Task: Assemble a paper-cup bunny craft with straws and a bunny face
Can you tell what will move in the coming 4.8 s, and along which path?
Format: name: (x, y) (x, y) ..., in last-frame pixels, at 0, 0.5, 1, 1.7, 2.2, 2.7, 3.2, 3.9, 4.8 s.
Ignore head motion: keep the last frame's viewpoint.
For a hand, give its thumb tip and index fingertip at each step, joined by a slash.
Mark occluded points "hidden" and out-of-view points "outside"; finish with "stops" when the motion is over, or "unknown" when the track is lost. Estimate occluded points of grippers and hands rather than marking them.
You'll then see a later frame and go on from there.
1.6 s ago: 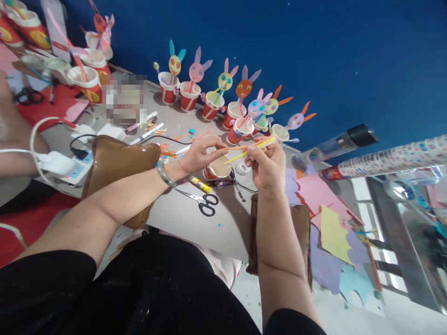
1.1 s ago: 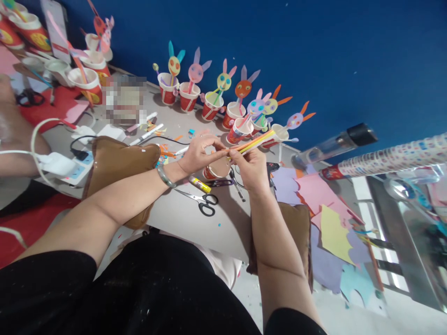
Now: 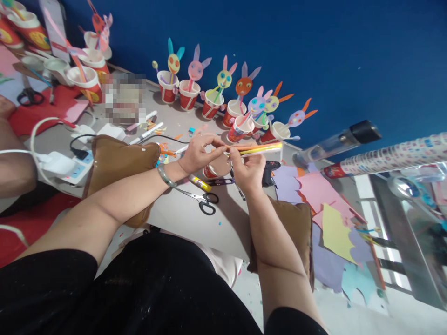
red and white paper cup: (217, 167) (217, 167) (217, 167) (217, 167) (217, 167) (217, 167) (217, 167) (217, 167) (225, 172)
bunch of yellow, orange and pink straws: (255, 148) (256, 148) (260, 146) (254, 145) (261, 145) (260, 151) (260, 148) (270, 146) (243, 153)
left hand: (228, 148)/(223, 150) (226, 145)/(222, 152) (232, 145)/(225, 150) (225, 146)/(218, 150) (232, 147)/(226, 150) (225, 144)/(220, 147) (228, 144)/(217, 147) (214, 125)/(211, 133) (214, 171)/(220, 154)
right hand: (229, 145)/(229, 148) (230, 144)/(229, 149) (234, 140)/(234, 148) (235, 143)/(231, 151) (235, 143)/(232, 148) (234, 145)/(230, 148) (240, 145)/(236, 149) (246, 145)/(242, 152) (219, 157)/(224, 159)

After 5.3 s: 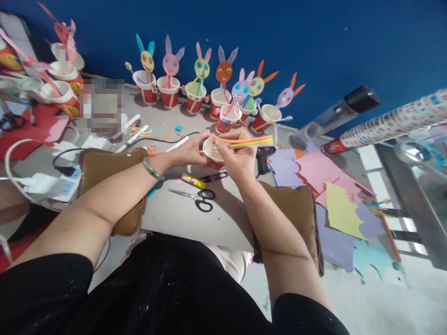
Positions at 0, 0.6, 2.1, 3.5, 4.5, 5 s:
red and white paper cup: (212, 159) (210, 145) (217, 144) (215, 143) (214, 141) (211, 144)
bunch of yellow, orange and pink straws: (248, 142) (263, 155) (247, 138) (243, 143) (242, 142) (241, 139)
right hand: (212, 138)/(218, 141) (222, 142)/(223, 142) (218, 138)/(221, 140) stops

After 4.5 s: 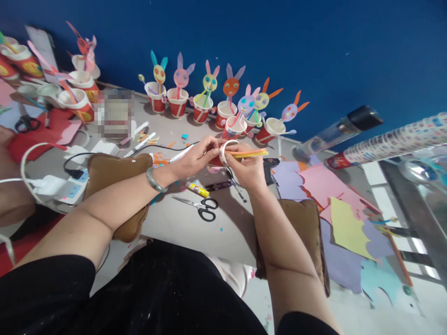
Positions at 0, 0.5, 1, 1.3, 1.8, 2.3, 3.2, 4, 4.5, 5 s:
red and white paper cup: (222, 154) (220, 156) (219, 155) (218, 161) (217, 168) (217, 172) (213, 173) (216, 157) (216, 156) (212, 156)
bunch of yellow, orange and pink straws: (247, 154) (247, 151) (245, 146) (240, 143) (228, 148) (220, 150) (210, 149) (205, 140) stops
left hand: (222, 150)/(215, 153) (221, 147)/(216, 153) (222, 145)/(215, 149) (219, 149)/(211, 151) (215, 155)/(213, 153) (213, 169)/(214, 163) (219, 167)/(213, 163) (220, 150)/(216, 150) (218, 149)/(215, 149) (219, 153)/(214, 152)
right hand: (220, 152)/(219, 154) (222, 149)/(222, 150) (221, 151)/(222, 149) (224, 147)/(224, 148) (216, 156)/(217, 158) (212, 160)/(222, 162) (211, 161)/(218, 144) (210, 171)/(211, 149) (208, 169)/(210, 145) (213, 165)/(208, 148)

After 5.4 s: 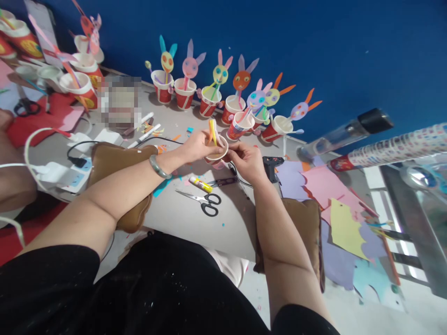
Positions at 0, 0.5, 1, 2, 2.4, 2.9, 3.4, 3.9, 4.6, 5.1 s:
red and white paper cup: (217, 152) (216, 152) (218, 149) (221, 138) (222, 141) (228, 141) (226, 152) stops
bunch of yellow, orange and pink straws: (213, 133) (214, 132) (221, 132) (231, 127) (235, 129) (239, 129) (242, 131) (245, 139) (235, 142) (232, 145)
left hand: (229, 151)/(221, 147) (221, 142)/(221, 140) (225, 143)/(223, 139) (224, 155)/(222, 134) (225, 158)/(223, 138) (216, 144)/(217, 135) (224, 140)/(214, 140) (219, 139)/(212, 138) (219, 153)/(223, 140) (217, 146)/(222, 137)
right hand: (222, 149)/(223, 151) (223, 149)/(226, 151) (227, 147)/(233, 150) (235, 145)/(243, 148) (231, 143)/(241, 144) (234, 142)/(239, 133) (231, 145)/(241, 149) (234, 143)/(244, 154) (226, 149)/(236, 157) (235, 163)/(232, 153)

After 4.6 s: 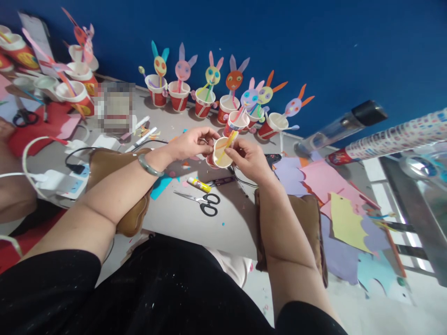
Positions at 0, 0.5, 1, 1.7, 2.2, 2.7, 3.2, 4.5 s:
red and white paper cup: (221, 154) (220, 153) (217, 157) (227, 141) (226, 139) (224, 159) (226, 162) (225, 157)
bunch of yellow, orange and pink straws: (230, 141) (227, 145) (227, 146) (233, 128) (228, 131) (223, 161) (224, 167) (221, 169)
right hand: (221, 148)/(232, 155) (231, 162)/(227, 152) (229, 165)/(225, 155) (239, 149)/(234, 141) (243, 151)/(234, 144) (225, 161)/(222, 155) (228, 164)/(223, 167) (226, 167)/(220, 166)

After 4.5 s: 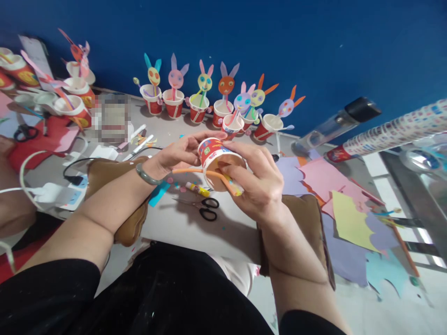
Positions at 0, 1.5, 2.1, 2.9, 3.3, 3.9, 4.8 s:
red and white paper cup: (219, 162) (219, 155) (204, 133) (205, 136) (207, 138) (209, 141) (219, 153)
bunch of yellow, orange and pink straws: (215, 174) (236, 145) (206, 110) (206, 114) hidden hidden hidden
small purple thread snips: (219, 186) (219, 186) (216, 187) (214, 187) (216, 185) (221, 170) (235, 175)
left hand: (207, 165)/(221, 142) (220, 168)/(218, 152) (209, 136)/(204, 123) (207, 127)/(208, 129) (207, 126)/(211, 132) (209, 130)/(214, 136) (229, 148)/(220, 155)
right hand: (219, 172)/(214, 171) (223, 150)/(233, 140) (212, 196)/(213, 195) (226, 186)/(220, 181) (226, 186)/(222, 183) (218, 174)/(217, 176) (232, 173)/(229, 171)

